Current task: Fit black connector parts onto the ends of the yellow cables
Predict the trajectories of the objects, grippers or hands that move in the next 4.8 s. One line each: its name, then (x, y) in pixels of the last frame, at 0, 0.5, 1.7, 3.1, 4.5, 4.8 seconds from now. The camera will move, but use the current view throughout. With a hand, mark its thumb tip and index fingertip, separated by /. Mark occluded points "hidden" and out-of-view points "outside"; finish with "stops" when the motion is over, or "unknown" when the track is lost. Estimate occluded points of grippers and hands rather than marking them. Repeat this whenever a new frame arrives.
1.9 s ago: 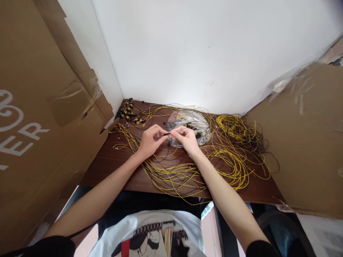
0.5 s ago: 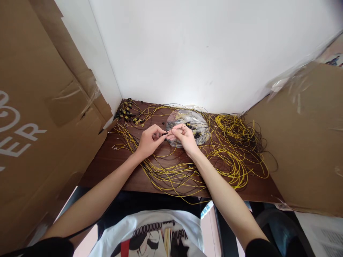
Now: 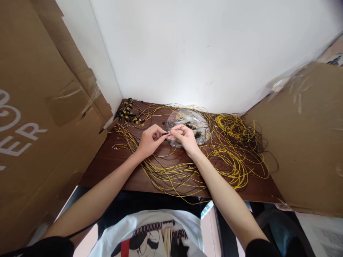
small black connector part: (166, 133) (165, 134) (165, 134) (177, 127) (166, 133) (166, 133)
left hand: (167, 136)/(166, 135) (167, 137)/(165, 135) (167, 137)/(166, 136) (148, 121)/(154, 123) (167, 136)/(167, 134) (166, 137)/(166, 134)
right hand: (171, 131)/(173, 130) (172, 129)/(173, 129) (169, 133)/(170, 133) (180, 124)/(181, 124) (171, 130)/(172, 129) (169, 133)/(169, 132)

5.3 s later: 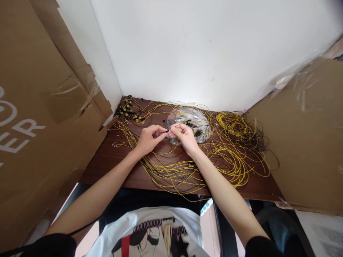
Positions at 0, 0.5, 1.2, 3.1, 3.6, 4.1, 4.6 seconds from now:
small black connector part: (166, 131) (167, 132) (166, 132) (169, 129) (168, 129) (174, 124) (174, 126)
right hand: (171, 128)/(171, 128) (172, 127)/(173, 128) (170, 129)/(171, 129) (172, 126)/(172, 127) (172, 125)/(173, 126) (178, 122)/(178, 123) (176, 125)/(177, 124)

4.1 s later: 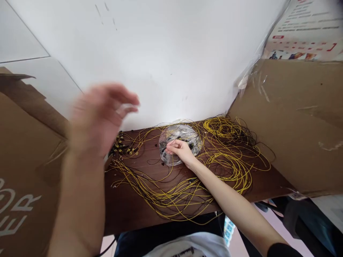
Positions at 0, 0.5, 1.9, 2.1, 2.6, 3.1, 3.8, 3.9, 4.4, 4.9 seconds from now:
left hand: (117, 96)/(134, 98) (165, 154)/(167, 152) (163, 156)/(164, 155) stops
right hand: (166, 147)/(168, 147) (166, 150)/(168, 148) (165, 150)/(167, 149) (164, 153)/(165, 151) (165, 153)/(165, 151) (165, 151)/(166, 150) (164, 154)/(164, 151) (164, 155)/(164, 151) (165, 151)/(166, 149) (164, 152)/(165, 151)

